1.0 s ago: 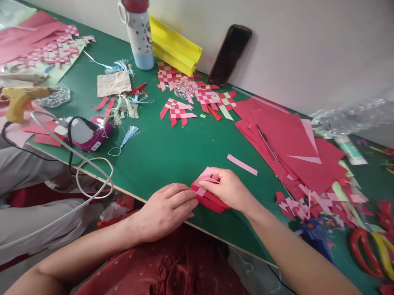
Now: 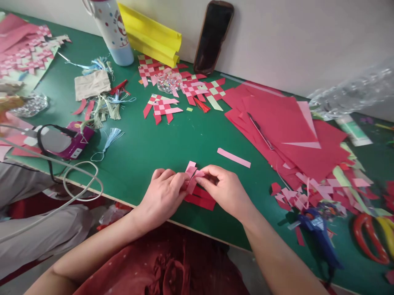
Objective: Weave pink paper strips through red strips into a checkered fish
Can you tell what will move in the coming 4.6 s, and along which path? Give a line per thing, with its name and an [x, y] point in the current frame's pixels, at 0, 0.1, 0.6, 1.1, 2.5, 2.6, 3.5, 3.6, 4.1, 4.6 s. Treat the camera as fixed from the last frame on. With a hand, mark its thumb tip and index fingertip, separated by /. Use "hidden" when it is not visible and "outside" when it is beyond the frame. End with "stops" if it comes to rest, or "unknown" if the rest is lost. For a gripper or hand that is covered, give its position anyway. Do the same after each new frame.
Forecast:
left hand: [187, 186]/[189, 183] [186, 186]/[191, 181] [187, 190]/[192, 191] [190, 191]/[192, 192] [184, 191]/[192, 191] [183, 189]/[192, 189] [188, 187]/[190, 187] [189, 188]/[190, 189] [188, 184]/[188, 185] [186, 188]/[192, 192]
right hand: [197, 178]/[197, 180] [197, 185]/[196, 189] [204, 187]/[203, 185] [202, 190]/[201, 194] [212, 181]/[208, 177] [211, 179]/[208, 175] [206, 181]/[204, 175] [206, 179]/[203, 174] [205, 176]/[203, 179] [211, 175]/[204, 170]

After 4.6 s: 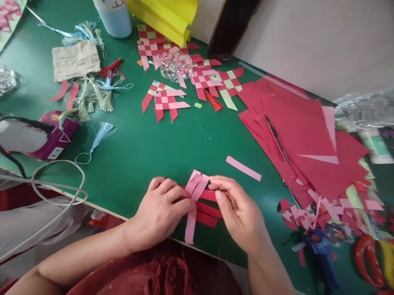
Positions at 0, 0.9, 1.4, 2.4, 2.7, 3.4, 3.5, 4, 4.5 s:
left hand: [187, 202]/[194, 206] [190, 205]/[197, 204] [191, 207]/[194, 206] [193, 211]/[190, 214] [190, 213]/[195, 209] [190, 209]/[192, 208] [190, 210]/[194, 208] stops
right hand: [218, 192]/[210, 183] [205, 209]/[201, 206] [211, 185]/[211, 167] [204, 190]/[195, 194] [213, 192]/[210, 180] [212, 195]/[209, 193] [212, 196]/[209, 197] [211, 198]/[208, 200] [206, 188]/[208, 179]

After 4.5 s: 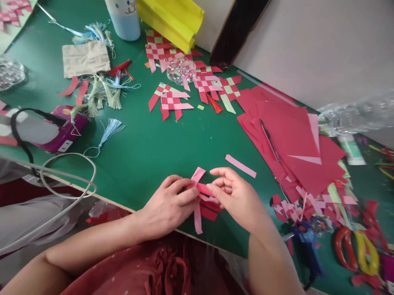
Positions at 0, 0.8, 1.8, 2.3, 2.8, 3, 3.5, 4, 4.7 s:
red and pink paper weave: [204, 198] [202, 200] [203, 197] [205, 195] [204, 195] [204, 195] [200, 191] [202, 187] [202, 182]
left hand: [195, 202]/[199, 199] [196, 202]/[201, 198] [195, 204]/[203, 197] [195, 201]/[201, 193] [198, 205]/[201, 190] [196, 205]/[202, 189] [186, 204]/[192, 198] [185, 193]/[189, 191] [189, 193]/[197, 176]
right hand: [208, 182]/[209, 174] [201, 179]/[201, 177] [212, 192]/[211, 192] [216, 188]/[211, 181] [211, 188]/[205, 186] [212, 191]/[205, 186] [209, 194]/[205, 185] [210, 195]/[207, 183] [202, 207]/[199, 192]

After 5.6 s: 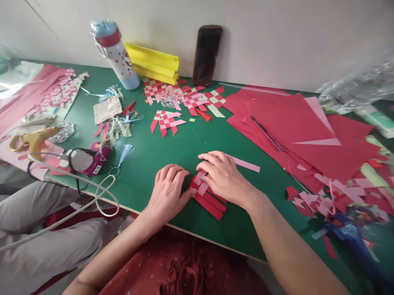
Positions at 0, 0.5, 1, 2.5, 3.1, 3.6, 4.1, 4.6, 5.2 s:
red and pink paper weave: [204, 192] [205, 189] [201, 184] [195, 175] [196, 185] [199, 188] [194, 182] [201, 188] [195, 179]
left hand: [193, 187]/[189, 176] [202, 186]/[196, 164] [202, 183]/[193, 155] [196, 180]/[185, 154] [199, 175]/[196, 172] [203, 183]/[197, 165] [196, 174]/[194, 169] [194, 173]/[194, 173] [182, 168]/[182, 167]
right hand: [201, 173]/[198, 171] [206, 173]/[207, 175] [205, 167]/[209, 170] [201, 168]/[204, 147] [201, 165]/[203, 168] [199, 169]/[201, 171] [200, 168]/[201, 166] [201, 165]/[205, 170] [200, 174]/[199, 175]

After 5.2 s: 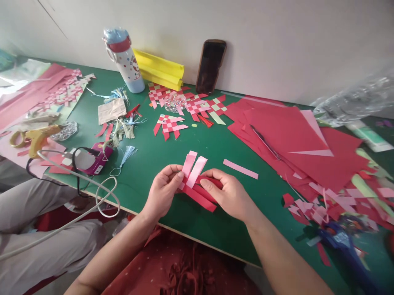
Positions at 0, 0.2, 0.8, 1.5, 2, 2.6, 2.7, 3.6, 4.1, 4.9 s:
red and pink paper weave: [196, 183] [197, 189] [197, 192] [197, 206] [198, 217] [197, 210] [198, 210] [205, 209] stops
left hand: [185, 172]/[183, 171] [193, 183]/[190, 175] [197, 181]/[192, 187] [193, 196]/[196, 194] [190, 209]/[198, 206] [196, 201]/[196, 200] [197, 199]/[195, 200] [194, 219]/[193, 203] [196, 221]/[201, 213] [198, 220]/[200, 219]
right hand: [201, 178]/[200, 179] [200, 185]/[200, 192] [201, 192]/[201, 186] [210, 198]/[204, 199] [216, 208]/[207, 206] [203, 215]/[200, 208] [205, 215]/[201, 209] [214, 212]/[210, 202] [218, 207]/[213, 201] [220, 207]/[212, 199]

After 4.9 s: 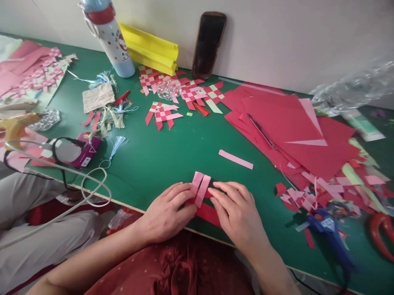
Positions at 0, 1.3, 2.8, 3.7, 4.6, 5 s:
left hand: [192, 210]/[195, 209] [194, 213]/[207, 182] [190, 207]/[192, 198] [191, 209]/[192, 196] [198, 211]/[191, 189] [192, 214]/[195, 199]
right hand: [215, 197]/[207, 190] [209, 216]/[211, 197] [209, 205]/[205, 193] [196, 179]/[198, 179] stops

